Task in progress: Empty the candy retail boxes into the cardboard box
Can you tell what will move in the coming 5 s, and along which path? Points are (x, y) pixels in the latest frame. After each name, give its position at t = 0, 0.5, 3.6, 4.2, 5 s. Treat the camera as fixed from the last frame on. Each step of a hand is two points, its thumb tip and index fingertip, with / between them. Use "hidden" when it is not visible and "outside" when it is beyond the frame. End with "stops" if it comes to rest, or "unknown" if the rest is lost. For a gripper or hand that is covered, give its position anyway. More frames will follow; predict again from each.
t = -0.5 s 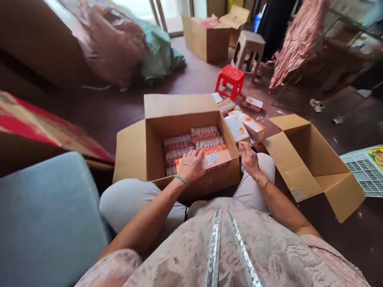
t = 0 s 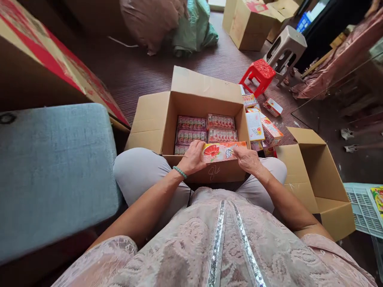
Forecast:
orange candy box: (224, 151) (231, 151) (255, 105) stops
orange candy box: (223, 136) (223, 136) hidden (231, 151) (232, 152)
right hand: (235, 153)/(234, 154) (215, 158)/(214, 159) (261, 141)/(259, 140) (236, 155)/(234, 157) (248, 151)/(246, 152)

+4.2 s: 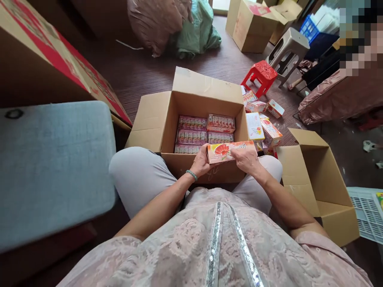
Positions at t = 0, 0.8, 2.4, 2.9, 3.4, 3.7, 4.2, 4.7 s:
small utility knife: hidden hidden (279, 140) (273, 137) (267, 134) (269, 137) hidden hidden
orange candy box: (230, 151) (232, 153) (279, 121) stops
orange candy box: (223, 152) (223, 152) (223, 152) (223, 152) (224, 146) (225, 142) (235, 158) (236, 162)
left hand: (220, 164)/(211, 146) (214, 162)/(212, 146) (229, 134)/(220, 135) (221, 146)/(213, 147) unknown
right hand: (234, 155)/(232, 156) (246, 151)/(245, 152) (279, 139)/(273, 143) (273, 136)/(268, 142) (270, 132)/(263, 139) (273, 133)/(265, 139) (243, 154)/(241, 157) (227, 164)/(221, 167)

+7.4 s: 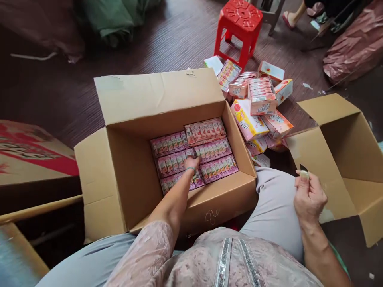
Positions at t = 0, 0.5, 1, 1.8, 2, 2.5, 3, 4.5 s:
small utility knife: (303, 171) (299, 172) (292, 170) hidden hidden hidden (295, 175) (290, 165)
orange candy box: (205, 131) (207, 136) (208, 141) (226, 188) (229, 188) (230, 179) (218, 178) (274, 98)
right hand: (304, 175)/(296, 171) (295, 175)/(295, 173) (290, 171)/(286, 168) (230, 215)/(229, 208) (221, 228)/(216, 217) (242, 208)/(241, 201) (294, 180)/(287, 179) (285, 165)/(288, 163)

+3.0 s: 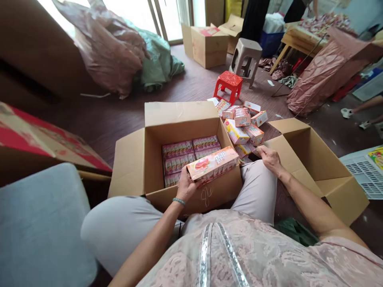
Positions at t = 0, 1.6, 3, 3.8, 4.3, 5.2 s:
orange candy box: (212, 164) (249, 117) stops
pink passion fruit candy box: (178, 163) hidden (183, 160) (178, 164) (175, 170) (212, 163)
right hand: (257, 150)/(256, 154) (251, 143)/(257, 147) (248, 146)/(252, 148) (251, 146)/(255, 149) (255, 147)/(255, 148) (205, 173)/(204, 174)

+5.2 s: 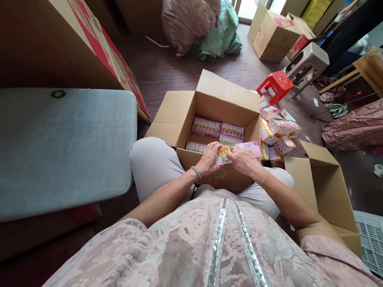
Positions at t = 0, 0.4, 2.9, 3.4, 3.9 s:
pink passion fruit candy box: (238, 151) (239, 153) (272, 139) stops
pink passion fruit candy box: (230, 140) (230, 140) hidden hidden (242, 159)
right hand: (234, 158)/(230, 157) (232, 156)/(230, 158) (285, 137)/(281, 142) (282, 140)/(274, 144) (240, 159)/(236, 160)

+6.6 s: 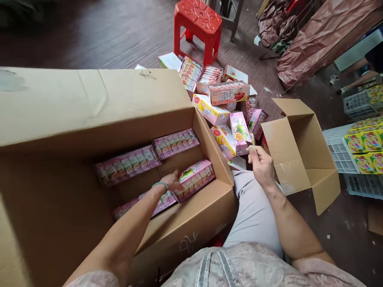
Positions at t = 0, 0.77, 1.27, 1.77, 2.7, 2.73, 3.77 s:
small utility knife: (253, 145) hidden hidden hidden (254, 164) (251, 164) (225, 160)
pink passion fruit candy box: (194, 179) (205, 198) (216, 186) (212, 182) (241, 113) stops
left hand: (184, 189)/(181, 177) (189, 259)/(175, 244) (188, 260)/(176, 250) (185, 256)/(174, 247) unknown
right hand: (250, 147)/(247, 155) (222, 236)/(222, 227) (202, 265)/(200, 251) (243, 208)/(238, 202) (253, 166)/(249, 164) (250, 165)/(246, 163) (222, 163)/(226, 165)

